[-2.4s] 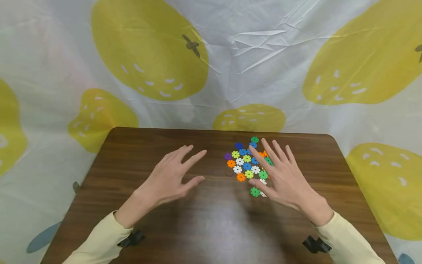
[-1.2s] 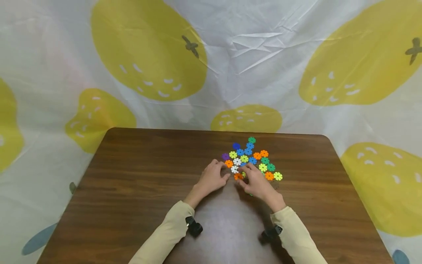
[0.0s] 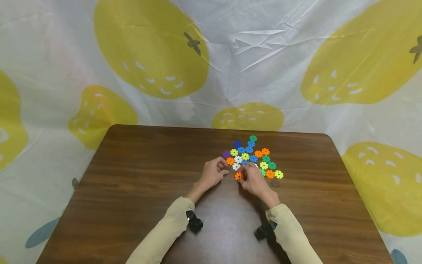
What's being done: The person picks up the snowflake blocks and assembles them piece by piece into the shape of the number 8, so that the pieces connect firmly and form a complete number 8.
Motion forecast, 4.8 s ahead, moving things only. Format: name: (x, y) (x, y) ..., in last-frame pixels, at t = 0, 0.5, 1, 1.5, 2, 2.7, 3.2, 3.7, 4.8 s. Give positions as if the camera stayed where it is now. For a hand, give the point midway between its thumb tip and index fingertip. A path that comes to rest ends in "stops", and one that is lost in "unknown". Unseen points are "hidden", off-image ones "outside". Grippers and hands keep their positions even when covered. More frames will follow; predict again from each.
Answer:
brown snowflake block: (226, 169) (219, 170) (218, 170) (217, 171) (217, 169) (209, 169) (209, 170) (210, 169) (210, 164)
orange snowflake block: (238, 176) (233, 172) (227, 171) (224, 172) (222, 171) (214, 172) (215, 174) (216, 173) (215, 169)
yellow-green snowflake block: hidden hidden hidden hidden hidden (247, 171) (247, 171) (247, 172) (223, 175)
left hand: (229, 167) (223, 164) (221, 163) (220, 165) (218, 165) (211, 164) (211, 166) (212, 164) (212, 161)
right hand: (239, 174) (235, 169) (230, 168) (227, 169) (226, 168) (247, 170) (248, 169) (247, 169) (226, 171)

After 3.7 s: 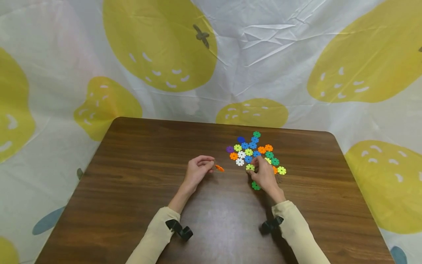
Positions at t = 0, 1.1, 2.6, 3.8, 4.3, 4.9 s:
brown snowflake block: (214, 164) (214, 159) (217, 156) (220, 154) stops
orange snowflake block: (220, 168) (219, 164) (220, 161) (219, 160) stops
yellow-green snowflake block: (250, 168) (227, 170) (225, 167) (219, 168) stops
right hand: (250, 165) (230, 166) (229, 165) (245, 165) (255, 177) (257, 182)

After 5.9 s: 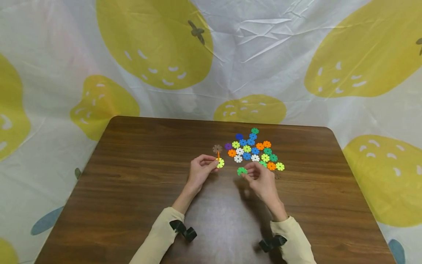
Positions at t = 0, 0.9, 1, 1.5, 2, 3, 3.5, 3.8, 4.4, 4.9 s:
green snowflake block: (242, 172) (228, 167) (228, 167) (227, 165) (227, 165) (226, 165) (221, 164) (220, 167) stops
right hand: (244, 170) (231, 165) (231, 165) (229, 164) (229, 165) (228, 164) (237, 165) (249, 165) (261, 169) (261, 170)

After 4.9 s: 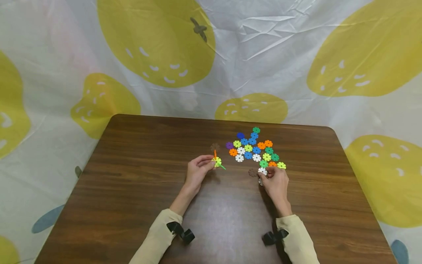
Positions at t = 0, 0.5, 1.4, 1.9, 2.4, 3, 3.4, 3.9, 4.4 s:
brown snowflake block: (215, 147) (215, 148) (213, 145) (213, 147) (216, 143) (218, 139) (216, 138) (215, 136) (220, 136)
orange snowflake block: (215, 154) (215, 154) (214, 151) (215, 153) (216, 147) (217, 146) (215, 143) (213, 142) (217, 141)
yellow-green snowflake block: (218, 161) (217, 162) (216, 159) (217, 160) (217, 155) (216, 154) (213, 151) (211, 150) (214, 148)
green snowflake block: (222, 166) (222, 167) (221, 164) (223, 165) (222, 161) (221, 161) (217, 158) stops
white snowflake block: (262, 172) (260, 168) (230, 168) (229, 168) (226, 165) (226, 164) (222, 162) (218, 161) (217, 161)
right hand: (263, 169) (261, 165) (233, 166) (232, 166) (229, 164) (228, 165) (234, 167) (251, 171) (262, 179)

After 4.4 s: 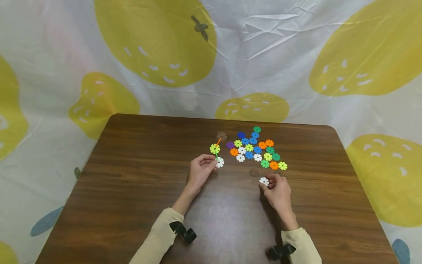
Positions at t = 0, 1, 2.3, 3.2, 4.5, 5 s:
brown snowflake block: (222, 136) (223, 138) (229, 138) (232, 137) stops
orange snowflake block: (218, 142) (220, 144) (225, 142) stops
white snowflake block: (264, 181) (239, 171) (229, 164) (224, 167) stops
brown snowflake block: (254, 172) hidden hidden (253, 171) (231, 170) (232, 170)
right hand: (263, 179) (244, 168) (233, 164) (248, 166) (236, 169) (234, 169)

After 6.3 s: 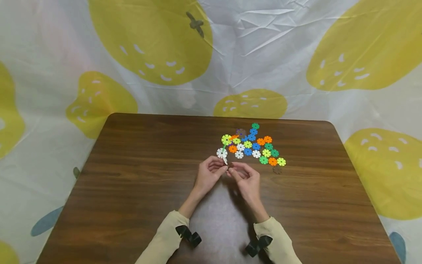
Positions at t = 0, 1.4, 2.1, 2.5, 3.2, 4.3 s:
brown snowflake block: (241, 133) (241, 135) (240, 134) (239, 134) (241, 135) (232, 128)
orange snowflake block: (234, 137) (235, 137) (234, 135) (233, 134) (236, 135) (227, 129)
yellow-green snowflake block: (226, 139) (227, 137) (226, 136) (226, 135) (228, 135) (219, 131)
green snowflake block: (224, 147) (222, 144) (222, 142) (221, 141) (223, 141) (215, 137)
white snowflake block: (222, 153) (218, 149) (218, 146) (217, 145) (219, 146) (211, 143)
white snowflake block: (226, 161) (219, 157) (219, 154) (219, 154) (221, 154) (213, 152)
brown snowflake block: (229, 166) (220, 163) (221, 160) (222, 159) (222, 160) (216, 157)
brown snowflake block: (277, 169) (278, 170) (259, 169) (236, 167) (226, 165) (221, 162)
left hand: (227, 162) (221, 159) (220, 157) (221, 155) (221, 156) (216, 155)
right hand: (231, 165) (277, 167) (261, 167) (240, 165) (230, 164) (237, 154)

